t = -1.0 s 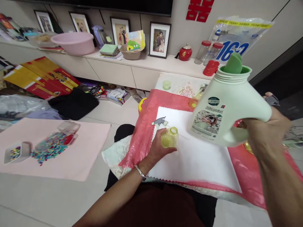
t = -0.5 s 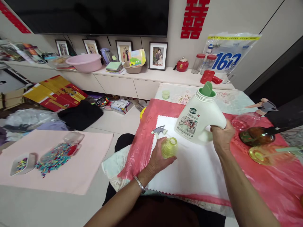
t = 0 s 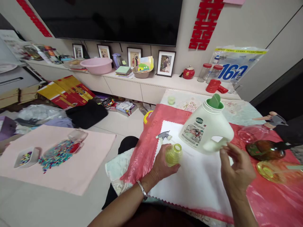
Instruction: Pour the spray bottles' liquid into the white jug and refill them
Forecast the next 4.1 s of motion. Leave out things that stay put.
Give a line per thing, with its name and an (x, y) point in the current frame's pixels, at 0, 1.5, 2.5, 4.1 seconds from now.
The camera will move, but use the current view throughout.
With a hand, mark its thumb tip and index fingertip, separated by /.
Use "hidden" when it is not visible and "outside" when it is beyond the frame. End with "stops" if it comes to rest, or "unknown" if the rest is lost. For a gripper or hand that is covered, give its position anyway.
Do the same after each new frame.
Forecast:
translucent yellow spray bottle: (173, 155) (178, 160) stops
gray trigger spray head: (164, 136) (215, 127) (190, 151) (184, 150)
left hand: (179, 165)/(171, 146) (182, 174)/(176, 151) (184, 174)/(178, 153) (183, 175)/(180, 155)
right hand: (222, 149)/(227, 141) (212, 131)/(216, 122) (188, 155)/(190, 142) (186, 156)/(185, 147)

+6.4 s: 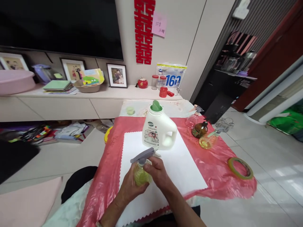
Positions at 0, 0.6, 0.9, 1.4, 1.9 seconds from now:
translucent yellow spray bottle: (142, 175) (143, 172) (162, 164) (195, 159) (219, 156)
gray trigger spray head: (144, 156) (141, 159) (175, 155) (207, 152) (232, 149)
right hand: (143, 164)/(138, 164) (142, 182)/(139, 155) (160, 171)/(166, 150) unknown

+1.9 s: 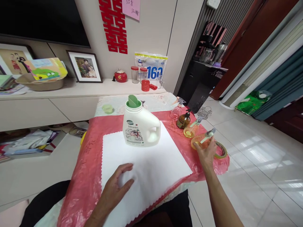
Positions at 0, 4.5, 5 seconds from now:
gray trigger spray head: (210, 134) hidden (124, 162)

